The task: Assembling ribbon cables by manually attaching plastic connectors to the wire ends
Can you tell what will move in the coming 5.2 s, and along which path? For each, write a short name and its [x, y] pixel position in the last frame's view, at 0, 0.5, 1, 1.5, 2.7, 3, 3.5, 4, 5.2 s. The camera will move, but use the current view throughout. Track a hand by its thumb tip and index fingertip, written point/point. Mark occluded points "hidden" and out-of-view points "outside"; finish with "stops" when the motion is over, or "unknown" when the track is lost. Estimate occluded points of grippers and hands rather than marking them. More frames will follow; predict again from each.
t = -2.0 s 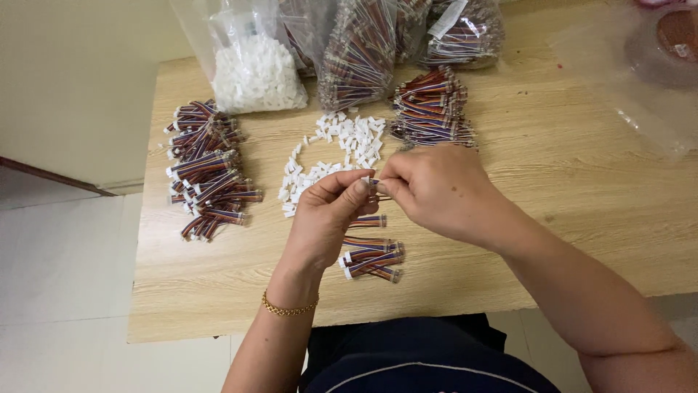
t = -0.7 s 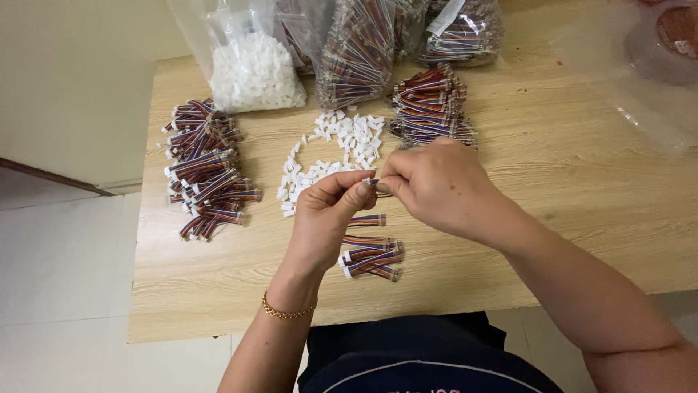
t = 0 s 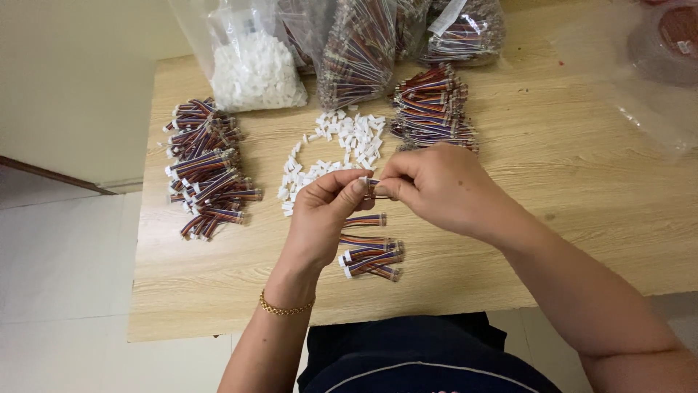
multicolored ribbon cable: [376, 186] [375, 186] [379, 187] [378, 189] [395, 162] [396, 155] [390, 156] [379, 159] [384, 175]
white plastic connector: [363, 180] [364, 182] [368, 182] [369, 185] [350, 150] [350, 143] [346, 148] [365, 152] [364, 170]
left hand: [363, 182]/[368, 173] [363, 183]/[367, 173] [366, 185]/[371, 175] [367, 186]/[372, 178] [349, 161]/[357, 163] [349, 161]/[359, 166] [349, 163]/[352, 161] [365, 172]/[371, 163] [360, 175]/[367, 160]
right hand: [383, 185]/[389, 192] [374, 183]/[388, 189] [382, 181]/[392, 189] [381, 180]/[391, 192] [410, 176]/[409, 179] [405, 173]/[407, 174] [397, 159]/[395, 146] [378, 170]/[379, 174] [378, 201]/[390, 207]

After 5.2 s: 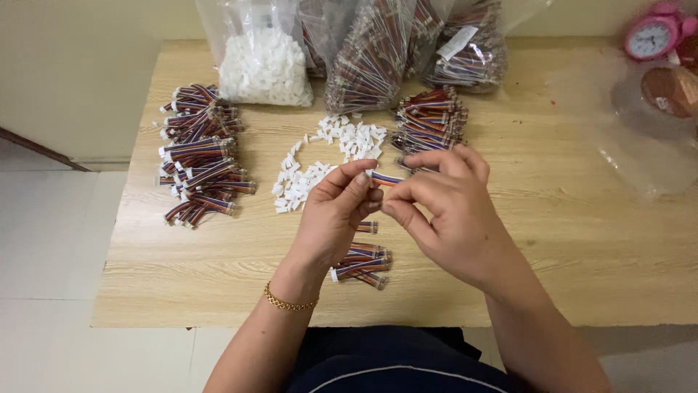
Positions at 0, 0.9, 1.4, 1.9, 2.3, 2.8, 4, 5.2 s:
multicolored ribbon cable: [390, 181] [389, 186] [389, 186] [389, 185] [386, 182] [382, 182] [384, 186] [370, 223]
white plastic connector: [369, 175] [375, 183] [375, 182] [376, 181] [376, 180] [373, 179] [376, 184] [347, 217]
left hand: [365, 179]/[373, 165] [370, 183]/[379, 172] [370, 184]/[377, 172] [372, 183]/[377, 170] [372, 182]/[375, 169] [371, 182]/[374, 170] [373, 186]/[376, 171] [345, 221]/[348, 211]
right hand: [385, 205]/[395, 211] [396, 194]/[401, 201] [394, 192]/[401, 200] [396, 190]/[400, 198] [395, 188]/[399, 194] [391, 187]/[393, 194] [390, 190]/[391, 197] [392, 234]/[390, 221]

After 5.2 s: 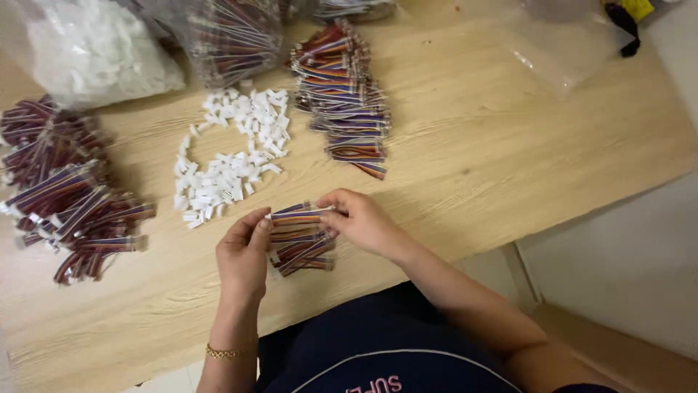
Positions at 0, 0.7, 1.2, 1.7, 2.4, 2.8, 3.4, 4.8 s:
multicolored ribbon cable: [358, 159] [358, 159] [357, 161] [326, 148] [237, 204] [244, 215] [247, 208] [275, 214]
left hand: [268, 223]/[268, 210] [272, 230]/[271, 219] [278, 227]/[280, 217] [282, 203]/[270, 187] [271, 196]/[281, 191] [277, 197]/[287, 193] [282, 192]/[287, 185] [279, 203]/[286, 202]
right hand: [324, 220]/[319, 205] [376, 175]/[386, 159] [373, 187]/[382, 175] [369, 140]/[362, 126] [284, 181]/[270, 146] [275, 172]/[262, 154] [278, 182]/[260, 159] [295, 191]/[305, 180]

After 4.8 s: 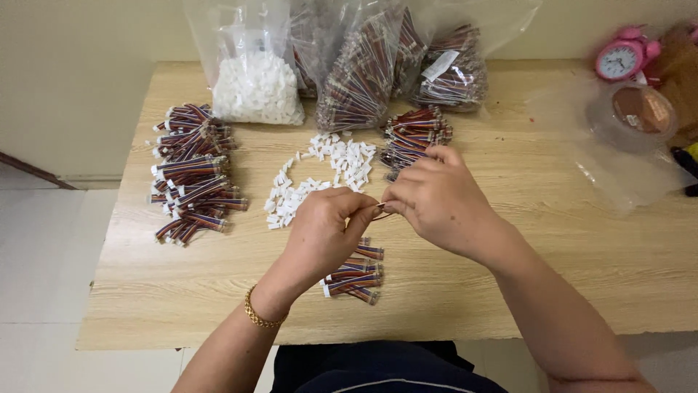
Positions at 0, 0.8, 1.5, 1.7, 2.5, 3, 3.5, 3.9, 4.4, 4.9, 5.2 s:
multicolored ribbon cable: [382, 210] [368, 246] [382, 215] [382, 217] [382, 229] stops
left hand: [375, 209]/[380, 210] [364, 248]/[364, 247] [355, 204]/[352, 203] [354, 204]/[352, 205] [332, 208]/[344, 199] [354, 219]/[365, 205] [356, 226]/[367, 204] [362, 229]/[370, 203] [368, 214]/[373, 219] [368, 212]/[377, 215] [345, 215]/[351, 194]
right hand: [386, 205]/[394, 200] [372, 247]/[377, 249] [382, 215]/[381, 219] [383, 219]/[382, 221] [383, 227]/[384, 234] [382, 224]/[383, 234] [382, 222]/[381, 232] stops

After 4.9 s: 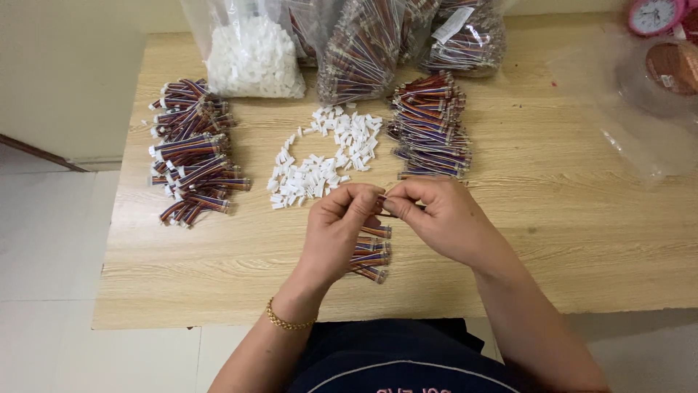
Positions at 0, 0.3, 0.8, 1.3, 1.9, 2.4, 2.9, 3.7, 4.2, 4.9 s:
white plastic connector: hidden [350, 188] [361, 197] [364, 200] hidden hidden hidden [358, 197] [363, 201] [363, 202]
left hand: [372, 191]/[382, 194] [348, 194]/[354, 172] [352, 195]/[363, 181] [357, 198]/[368, 185] [365, 206]/[370, 204] [367, 203]/[373, 205] [365, 199]/[370, 202] [352, 201]/[358, 182] [356, 203]/[364, 187] [356, 205]/[364, 189]

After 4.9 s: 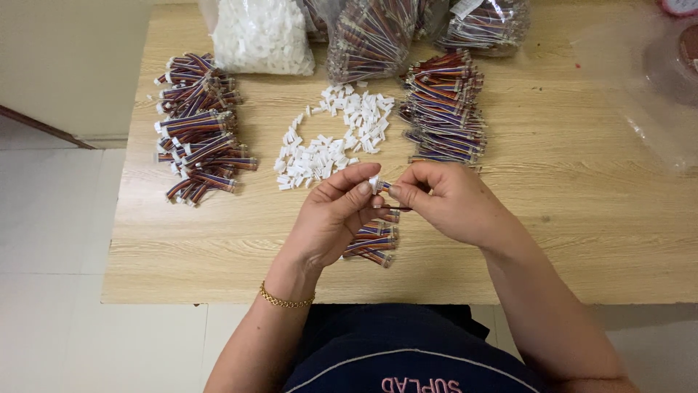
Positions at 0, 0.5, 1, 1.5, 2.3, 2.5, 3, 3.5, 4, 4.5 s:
left hand: [367, 187]/[376, 172] [367, 190]/[374, 172] [369, 187]/[374, 170] [369, 189]/[372, 171] [371, 187]/[374, 169] [370, 184]/[373, 169] [371, 187]/[371, 168] [378, 189]/[380, 173] stops
right hand: [397, 190]/[398, 200] [396, 189]/[399, 200] [399, 189]/[403, 197] [395, 186]/[401, 195] [396, 181]/[405, 193] [390, 182]/[401, 194] [393, 183]/[400, 189] [402, 185]/[410, 192] stops

